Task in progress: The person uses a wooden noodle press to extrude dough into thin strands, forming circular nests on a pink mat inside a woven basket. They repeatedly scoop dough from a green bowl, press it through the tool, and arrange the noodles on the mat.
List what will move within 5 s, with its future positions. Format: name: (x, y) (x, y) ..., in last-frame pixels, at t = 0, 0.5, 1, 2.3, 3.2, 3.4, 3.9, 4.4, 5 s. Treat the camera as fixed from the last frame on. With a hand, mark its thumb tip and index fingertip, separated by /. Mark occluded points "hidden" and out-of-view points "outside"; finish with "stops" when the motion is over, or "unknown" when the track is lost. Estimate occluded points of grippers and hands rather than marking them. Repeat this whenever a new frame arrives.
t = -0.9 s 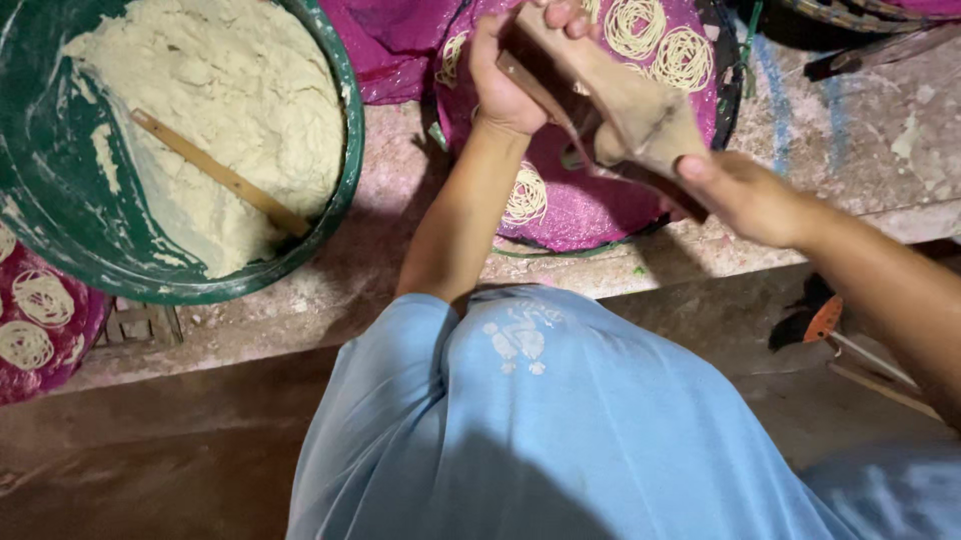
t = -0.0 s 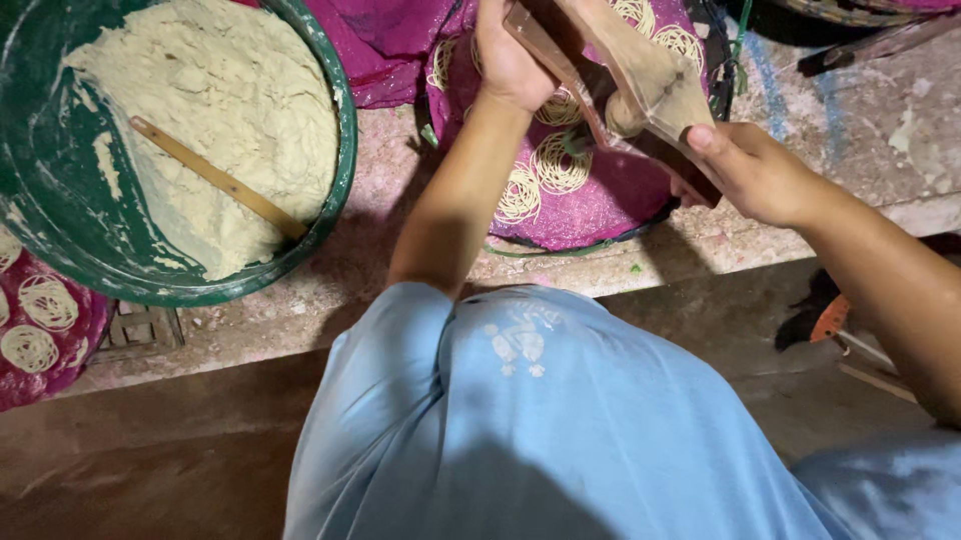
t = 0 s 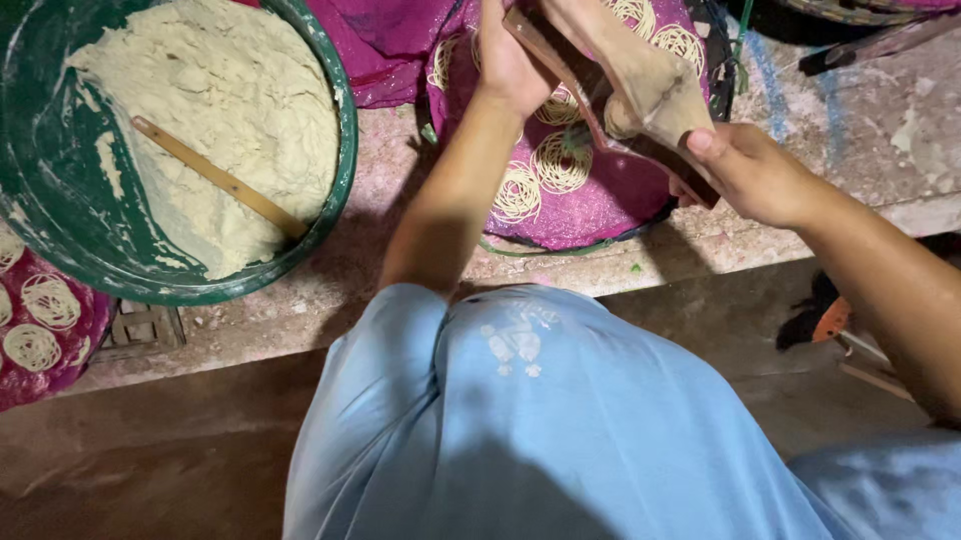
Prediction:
wooden noodle press: (631, 98) (693, 81) (718, 134) (658, 124) (707, 145) (706, 105) (698, 89) (731, 69) (851, 93)
left hand: outside (542, 151)/(550, 97) (556, 170)/(569, 124) (525, 25)/(590, 27) (616, 6)/(664, 29) outside/(640, 8) outside outside (609, 145)/(612, 71)
right hand: (696, 135)/(686, 180) (733, 129)/(696, 150) (772, 196)/(699, 219) (726, 171)/(723, 203) (779, 172)/(742, 225) (766, 145)/(753, 187) (764, 130)/(754, 170) (794, 118)/(790, 160) (861, 140)/(817, 161)

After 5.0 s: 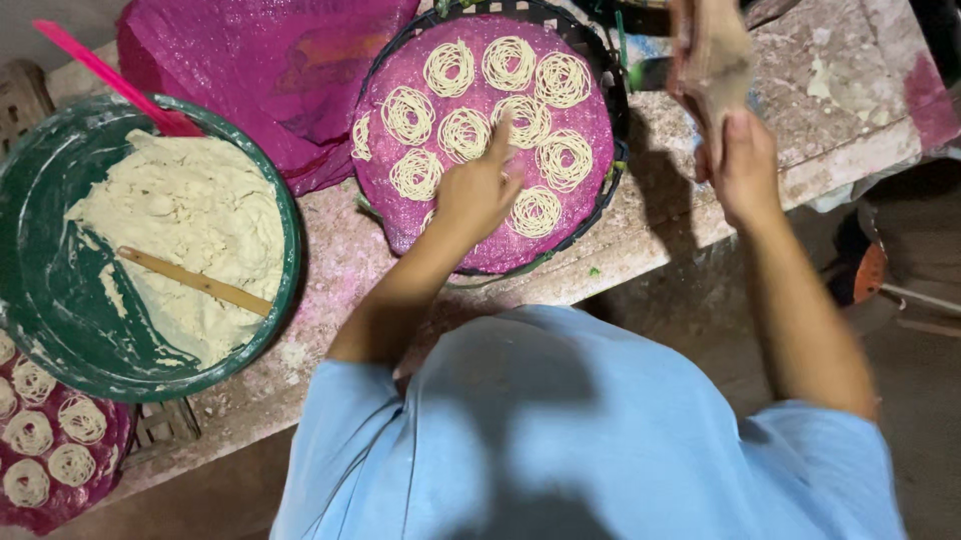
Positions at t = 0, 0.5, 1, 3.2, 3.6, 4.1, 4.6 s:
wooden noodle press: (712, 67) (694, 159) (697, 168) stops
round pink mat with noodle nests: (485, 143) (485, 143) (485, 143) (485, 143) (480, 140) (466, 143) (531, 173)
round woven bamboo tray: hidden hidden hidden (949, 236) (958, 255) (686, 182) (547, 188)
left hand: (517, 168)/(499, 106) (372, 234)/(360, 208) (388, 241)/(390, 214) (603, 188)/(599, 168) (602, 171)/(594, 148) (581, 140)/(566, 130) (662, 219)/(657, 192)
right hand: (732, 105)/(709, 133) (690, 198)/(740, 184) (634, 136)/(637, 114) outside outside (790, 249)/(798, 226) (655, 240)/(655, 189)

